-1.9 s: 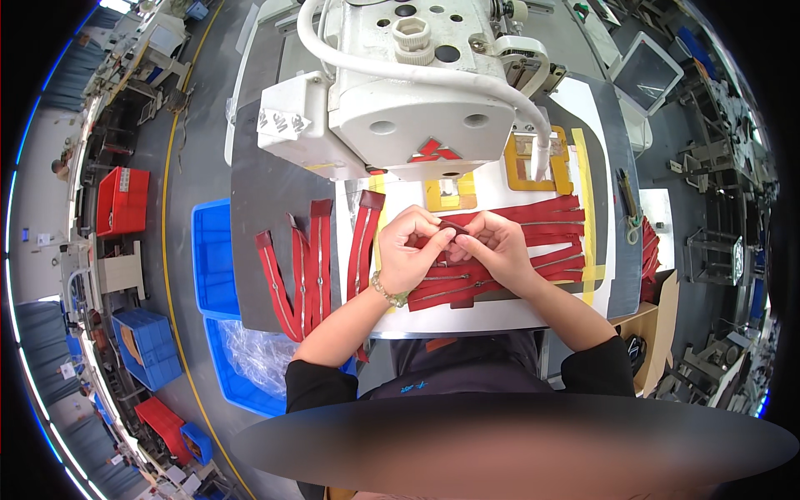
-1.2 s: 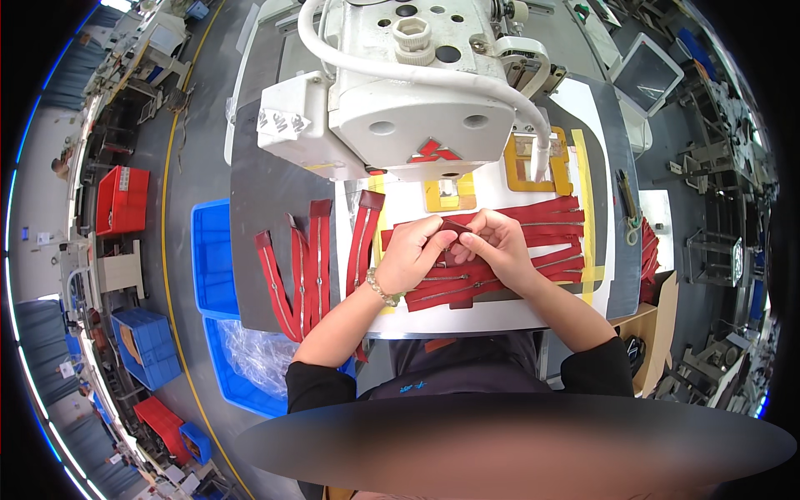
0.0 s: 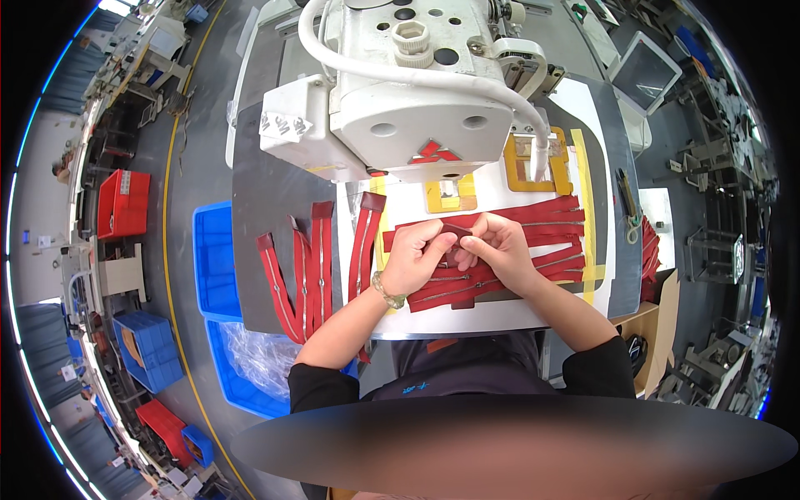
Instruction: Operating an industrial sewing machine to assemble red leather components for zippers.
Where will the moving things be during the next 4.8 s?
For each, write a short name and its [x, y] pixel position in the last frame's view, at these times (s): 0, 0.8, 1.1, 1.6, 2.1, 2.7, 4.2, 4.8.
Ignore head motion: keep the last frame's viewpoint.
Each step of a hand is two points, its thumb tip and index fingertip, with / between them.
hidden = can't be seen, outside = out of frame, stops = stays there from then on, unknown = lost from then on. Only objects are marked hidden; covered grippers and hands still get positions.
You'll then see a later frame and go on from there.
small dark red leather tab: [456, 232] [461, 234] [458, 236] [461, 239] [462, 238] [453, 228] [451, 190] [452, 191]
left hand: [452, 234]/[432, 249] [462, 252]/[455, 261] [460, 253]/[451, 261] [455, 244]/[452, 248] [454, 244]/[449, 255] [444, 232]/[435, 245] [434, 215]/[444, 188] [418, 224]/[438, 193]
right hand: [464, 239]/[469, 244] [467, 243]/[474, 249] [463, 245]/[470, 250] [465, 249]/[479, 256] [462, 250]/[475, 258] [457, 234]/[464, 236] [487, 200]/[468, 190] [493, 204]/[463, 196]

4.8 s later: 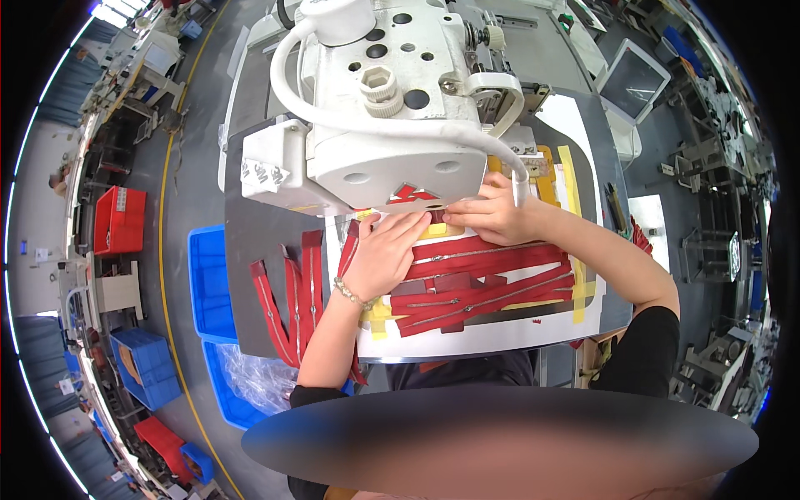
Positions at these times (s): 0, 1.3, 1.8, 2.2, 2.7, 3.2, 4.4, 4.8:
red zipper with metal teeth: [468, 245] [468, 245] [468, 245] [472, 244] [495, 206] [491, 203] [515, 203] [517, 201]
left hand: [406, 248]/[425, 217] [410, 246]/[417, 237] [431, 263]/[427, 253] [425, 257]/[424, 251] [430, 251]/[434, 242] [460, 283]/[464, 238] [463, 279]/[462, 233] [448, 276]/[459, 259]
right hand: [480, 225]/[450, 219] [482, 217]/[464, 207] [505, 247]/[498, 233] [490, 252]/[492, 240] [522, 194]/[533, 209] [514, 195]/[526, 209] [491, 191]/[483, 172] [466, 183]/[457, 170]

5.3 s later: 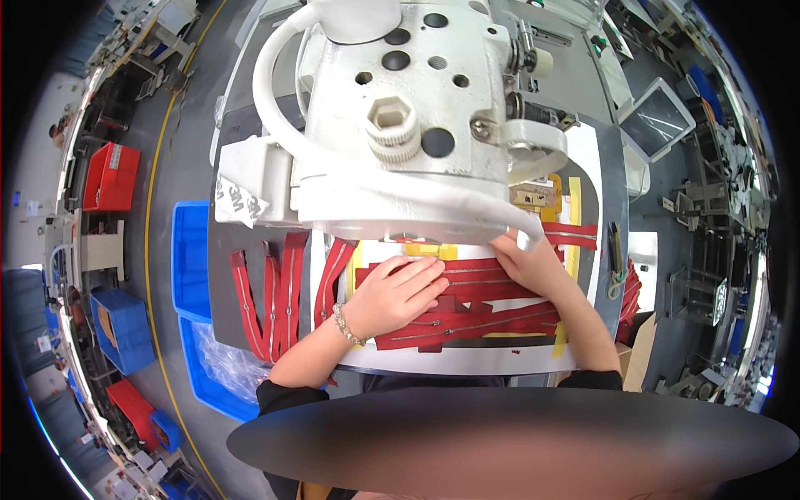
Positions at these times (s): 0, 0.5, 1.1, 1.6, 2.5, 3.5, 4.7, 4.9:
left hand: [431, 299]/[442, 281] [431, 309]/[439, 286] [433, 305]/[440, 287] [434, 303]/[441, 286] [434, 304]/[444, 283] [432, 286]/[447, 259] stops
right hand: [496, 250]/[479, 223] [492, 260]/[475, 243] [495, 260]/[475, 241] [503, 257]/[484, 245] [501, 256]/[483, 244] [491, 264]/[479, 246] [486, 269]/[472, 251] [479, 275]/[463, 254]

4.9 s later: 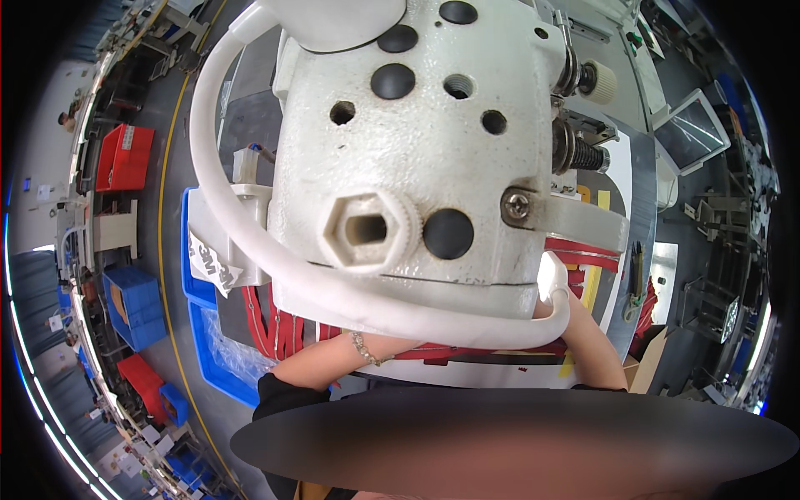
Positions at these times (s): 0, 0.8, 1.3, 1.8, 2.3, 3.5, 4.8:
left hand: [453, 306]/[462, 271] [425, 271]/[428, 256] [416, 272]/[430, 254] [418, 270]/[429, 251] [425, 260]/[451, 241] [440, 259]/[446, 233] [417, 255]/[434, 231]
right hand: [495, 289]/[479, 265] [486, 273]/[478, 262] [492, 276]/[483, 265] [494, 277]/[479, 262] [479, 274]/[470, 253] [456, 265]/[460, 237] [456, 265]/[458, 236]

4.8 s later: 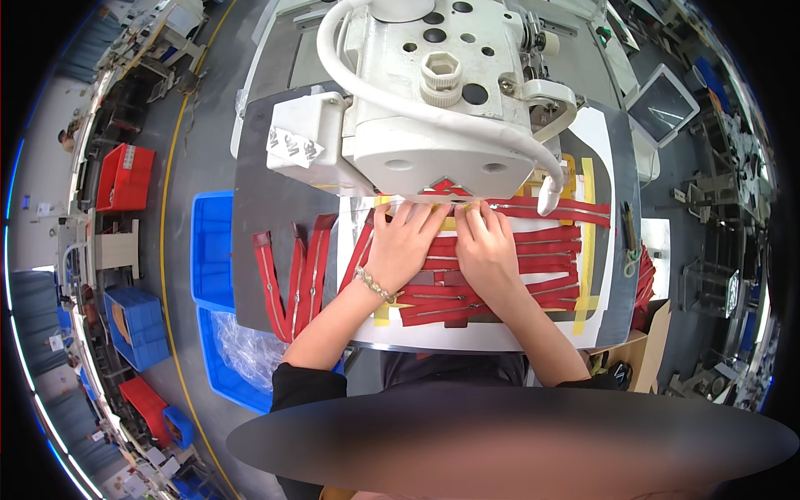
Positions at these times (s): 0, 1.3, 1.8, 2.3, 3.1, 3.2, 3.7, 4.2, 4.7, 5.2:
left hand: [429, 229]/[443, 204] [424, 229]/[443, 206] [420, 228]/[445, 205] [420, 226]/[442, 203] [411, 204]/[406, 182] [413, 201]/[412, 177] [421, 202]/[422, 179] [429, 231]/[411, 188] [440, 230]/[404, 198] [441, 229]/[424, 194]
right hand: [465, 232]/[464, 206] [459, 234]/[462, 208] [458, 233]/[462, 206] [456, 234]/[460, 210] [466, 219]/[468, 207] [469, 218]/[472, 207] [473, 217]/[472, 204] [474, 238]/[471, 225] [478, 233]/[477, 227] [489, 198]/[491, 183]

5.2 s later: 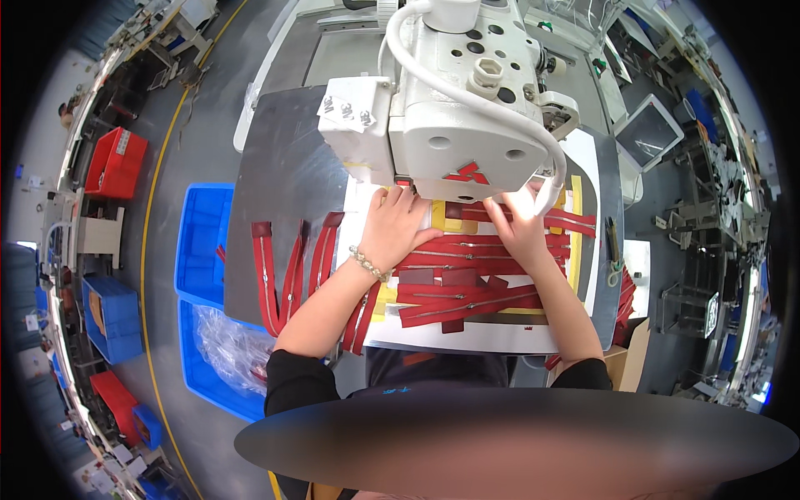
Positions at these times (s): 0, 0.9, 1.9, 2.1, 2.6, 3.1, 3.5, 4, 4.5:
small dark red leather tab: [454, 210] [454, 210] [453, 210] [453, 210] [478, 236] [477, 226] [467, 264] [424, 258] [435, 264]
red zipper with metal teeth: [526, 216] [526, 217] [525, 218] [532, 222] [546, 239] [536, 239] [489, 303] [402, 334] [428, 313]
left hand: [439, 233]/[426, 199] [431, 216]/[422, 210] [426, 214]/[420, 214] [431, 219]/[420, 209] [430, 231]/[432, 218] [430, 224]/[457, 203] [409, 236]/[456, 209] [416, 247]/[411, 257] [428, 256]/[418, 266]
right hand: [487, 206]/[489, 192] [488, 213]/[503, 210] [484, 201]/[484, 202] [458, 206]/[460, 194] [479, 241]/[490, 237] [497, 239]/[495, 237] [473, 304]/[450, 293] [401, 409]/[358, 360] [432, 379]/[433, 369]

